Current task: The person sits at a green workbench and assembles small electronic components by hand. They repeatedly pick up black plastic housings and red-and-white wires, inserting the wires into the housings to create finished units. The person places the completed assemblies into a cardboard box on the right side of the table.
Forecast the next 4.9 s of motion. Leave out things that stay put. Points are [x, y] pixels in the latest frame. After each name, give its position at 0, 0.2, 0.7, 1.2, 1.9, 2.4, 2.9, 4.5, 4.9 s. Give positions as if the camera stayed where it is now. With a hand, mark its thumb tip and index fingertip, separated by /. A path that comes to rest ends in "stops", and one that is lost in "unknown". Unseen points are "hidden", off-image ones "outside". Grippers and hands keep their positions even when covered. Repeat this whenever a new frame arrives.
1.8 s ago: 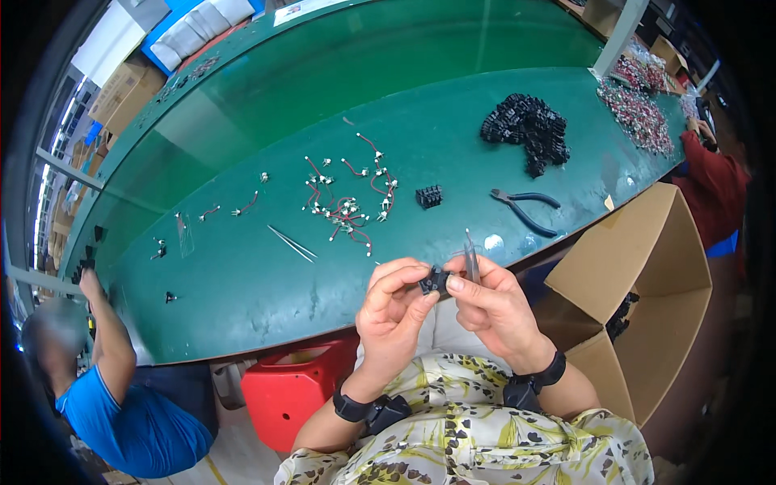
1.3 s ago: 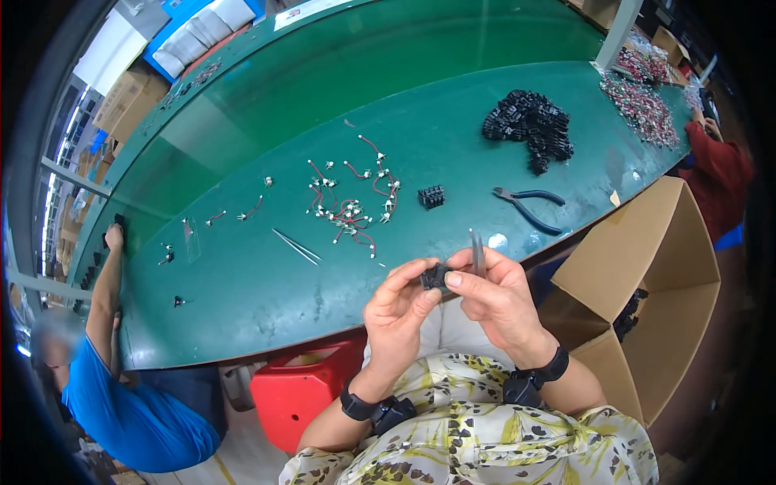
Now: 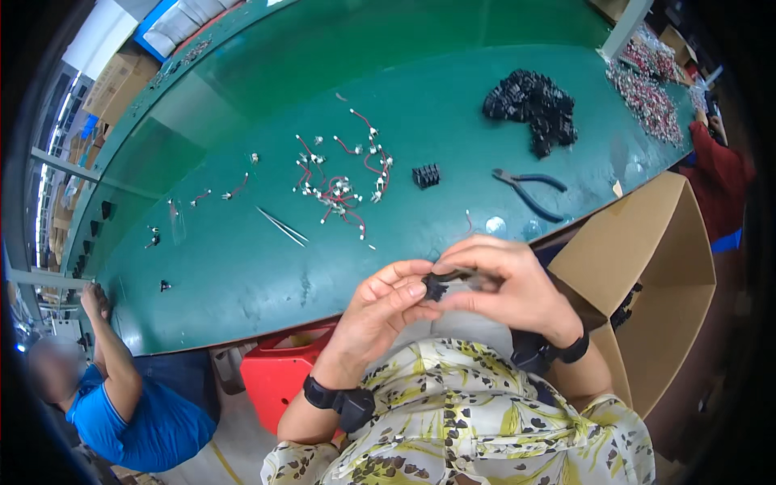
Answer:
metal tweezers: [467, 279] [457, 300] [433, 297] [377, 114] [460, 237] [484, 278] [496, 302] [479, 305] [480, 292]
black plastic housing: [434, 286] [438, 285] [415, 284] [389, 250] [398, 243] [425, 258] [432, 271] [452, 292] [445, 290]
red wire with white connectors: [366, 122] [366, 122] [366, 122] [387, 164] [427, 249] [454, 275] [462, 274] [474, 320] [448, 316]
left hand: [418, 285]/[431, 266] [417, 288]/[424, 265] [401, 287]/[415, 263] [384, 261]/[396, 238] [408, 260]/[393, 225] [433, 275]/[427, 241] [423, 281]/[443, 250] [444, 290]/[455, 263] [439, 298]/[454, 275]
right hand: [449, 305]/[444, 270] [441, 306]/[434, 271] [433, 294]/[405, 267] [378, 128]/[401, 122] [427, 251]/[426, 241] [463, 280]/[455, 264] [476, 282]/[473, 267] [478, 304]/[464, 278] [466, 299]/[454, 270]

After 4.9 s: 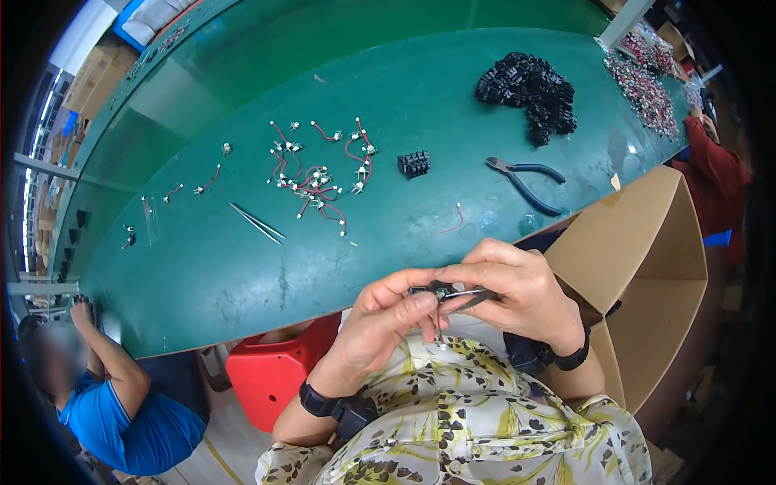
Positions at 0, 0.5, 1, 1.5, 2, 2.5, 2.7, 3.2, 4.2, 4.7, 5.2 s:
metal tweezers: [473, 296] [450, 290] [444, 288] [441, 289] [441, 271] [440, 286] [441, 286] [440, 275] [437, 227] [377, 131] [396, 131]
black plastic housing: [434, 292] [417, 291] [416, 294] [409, 287] [435, 302] [413, 287] [414, 290] [415, 278] hidden hidden hidden
red wire with white connectors: [438, 320] [446, 307] [448, 301] hidden hidden hidden hidden hidden hidden hidden hidden
black plastic housing: hidden hidden hidden hidden hidden hidden hidden hidden hidden [353, 252] [358, 223]
left hand: [427, 302]/[443, 276] [429, 302]/[432, 275] [434, 306]/[434, 282] [424, 296]/[426, 272] [447, 309]/[447, 283] [431, 298]/[429, 271] [435, 300]/[431, 275] [433, 287]/[430, 261] [170, 274]/[170, 253] [345, 267]/[360, 229] [366, 237]/[356, 201]
right hand: [457, 303]/[444, 273] [464, 298]/[458, 280] [466, 295]/[457, 275] [468, 300]/[452, 276] [459, 289]/[446, 261] [475, 295]/[455, 272] [476, 298]/[456, 276] [454, 285]/[446, 262] [424, 238]/[428, 214] [379, 146]/[395, 142] [388, 149]/[393, 156]

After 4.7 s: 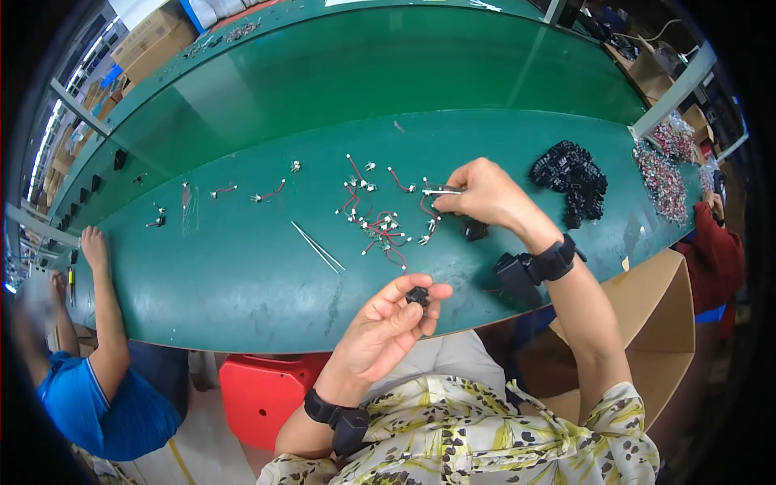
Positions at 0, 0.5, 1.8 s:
metal tweezers: [443, 190] [473, 200] [523, 319]
red wire with white connectors: [428, 200] [457, 201] [502, 325]
black plastic housing: [417, 296] [424, 271] [473, 317]
left hand: [410, 308]/[425, 277] [429, 285]/[424, 252] [479, 335]/[476, 299]
right hand: [443, 205]/[455, 204] [465, 215]/[463, 219] [501, 331]/[506, 323]

